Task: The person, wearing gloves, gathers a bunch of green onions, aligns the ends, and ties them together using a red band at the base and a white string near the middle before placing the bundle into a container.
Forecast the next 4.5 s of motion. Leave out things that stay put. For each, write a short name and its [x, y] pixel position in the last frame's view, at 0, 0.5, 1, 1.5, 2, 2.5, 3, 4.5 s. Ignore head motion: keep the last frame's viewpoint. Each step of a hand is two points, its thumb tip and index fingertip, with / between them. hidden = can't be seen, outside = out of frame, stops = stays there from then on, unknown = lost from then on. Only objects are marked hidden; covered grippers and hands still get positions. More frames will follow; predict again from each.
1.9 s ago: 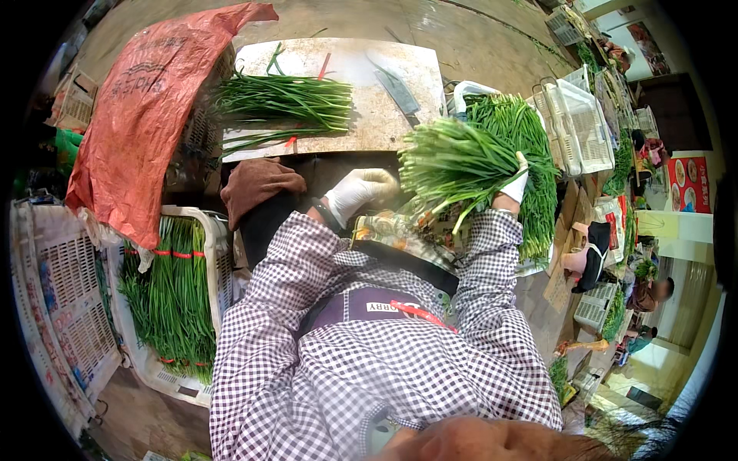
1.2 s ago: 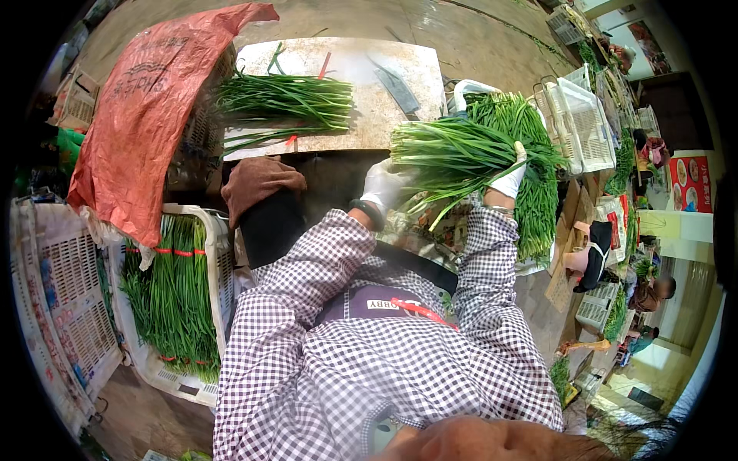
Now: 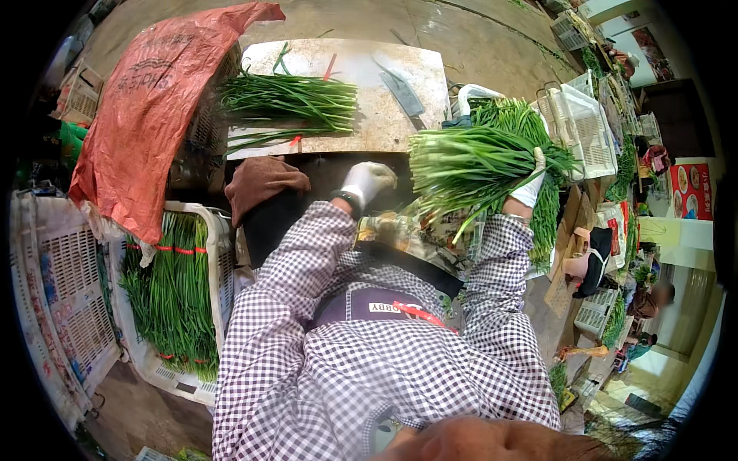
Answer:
large bunch of green onions: [487, 165] [485, 164] [476, 167] [423, 153] [392, 125] [391, 124] [393, 118] [389, 117]
left hand: [387, 181]/[386, 178] [363, 194]/[359, 167] [386, 148]/[404, 118] [376, 177]/[408, 181] [387, 150]/[393, 154] [389, 150]/[396, 156] [403, 147]/[400, 146] [386, 160]/[389, 160]
right hand: [538, 149]/[522, 139] [527, 154]/[515, 134] [503, 173]/[496, 156] [430, 125]/[417, 121] [426, 117]/[405, 122] [413, 145]/[395, 151] [404, 145]/[398, 147] [396, 158]/[390, 152]

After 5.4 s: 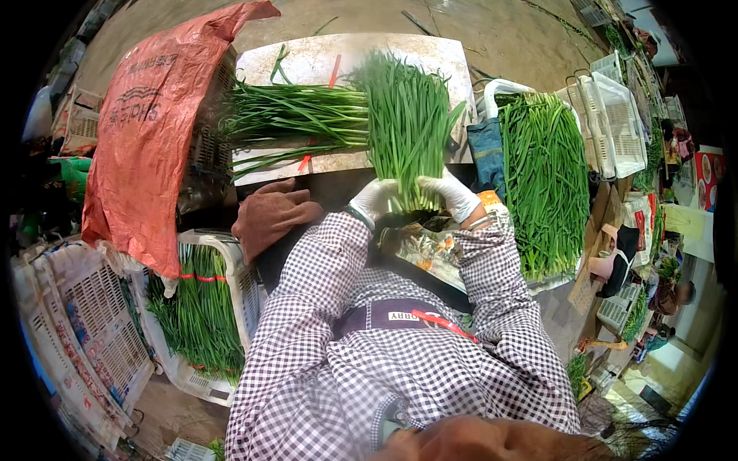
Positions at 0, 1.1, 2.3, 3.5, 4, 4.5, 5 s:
large bunch of green onions: [406, 129] [403, 111] [400, 103] [405, 101] stops
left hand: [401, 183]/[410, 176] [396, 160]/[401, 153] [380, 154]/[391, 150] [391, 152]/[396, 152] [402, 149]/[407, 151] stops
right hand: [418, 180]/[414, 162] [427, 148]/[419, 142] [408, 156]/[412, 143] [407, 156]/[412, 151] [402, 178]/[405, 173] [411, 192]/[416, 185] [424, 140]/[430, 138]

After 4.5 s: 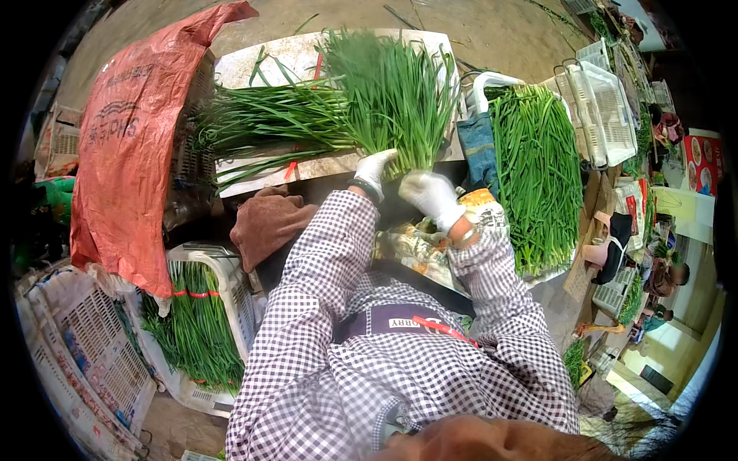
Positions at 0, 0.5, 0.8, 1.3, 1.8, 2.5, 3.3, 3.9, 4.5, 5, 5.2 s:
right hand: [403, 194]/[408, 186] [413, 139]/[419, 136] [418, 135]/[420, 135] [412, 151]/[415, 146] [413, 151]/[418, 147] [408, 155]/[413, 153] [419, 156]/[421, 144] [425, 152]/[422, 143] [404, 154]/[408, 148] [393, 179]/[394, 173] [398, 243]/[394, 234]

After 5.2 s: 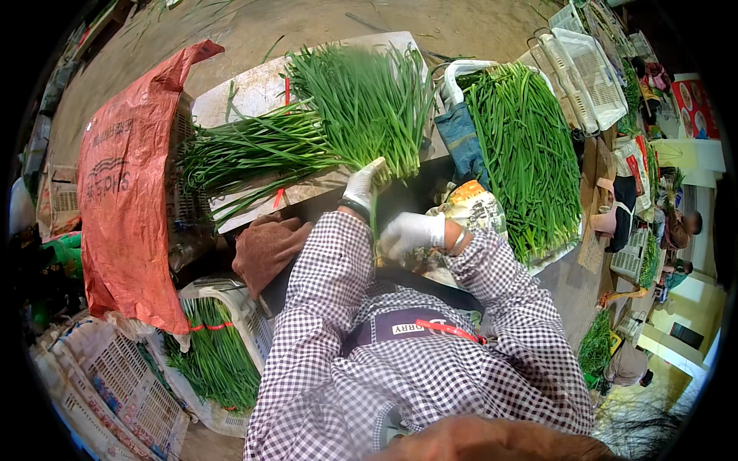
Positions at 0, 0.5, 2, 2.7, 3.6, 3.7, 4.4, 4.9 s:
right hand: [395, 250]/[391, 242] [386, 163]/[386, 156] [397, 192]/[406, 192] [416, 146]/[419, 142] [425, 153]/[438, 138] [425, 153]/[438, 134] [403, 156]/[408, 154] [389, 224]/[387, 217]

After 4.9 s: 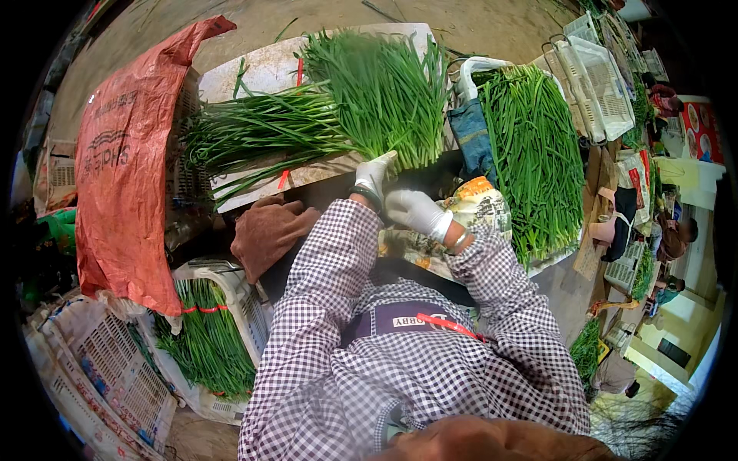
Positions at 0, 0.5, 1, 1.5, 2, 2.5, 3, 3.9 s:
right hand: [393, 214]/[391, 207] [423, 142]/[443, 120] [413, 157]/[417, 149] [414, 162]/[409, 157] [440, 142]/[442, 136] [426, 152]/[426, 148] [409, 158]/[413, 152] [410, 168]/[416, 168]

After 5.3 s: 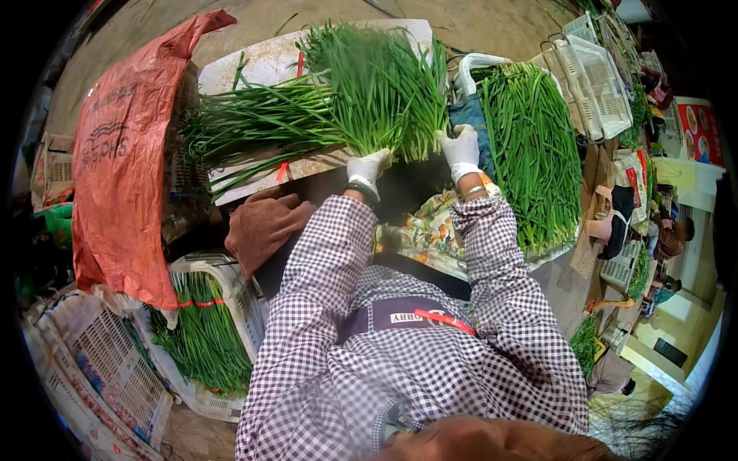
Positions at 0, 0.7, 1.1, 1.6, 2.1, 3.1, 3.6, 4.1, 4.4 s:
left hand: [387, 148]/[386, 152] [387, 150]/[385, 152] [387, 150]/[383, 153] [387, 150]/[385, 153] [386, 150]/[389, 150] [391, 146]/[392, 148] [390, 143]/[390, 145] [414, 162]/[393, 153] [369, 135]/[374, 139]
right hand: [438, 132]/[457, 131] [401, 145]/[414, 139] [428, 126]/[432, 123] [414, 135]/[417, 136] [401, 133]/[412, 133] [400, 136]/[408, 139] [412, 137]/[429, 129] [388, 132]/[383, 138] [398, 125]/[393, 129]

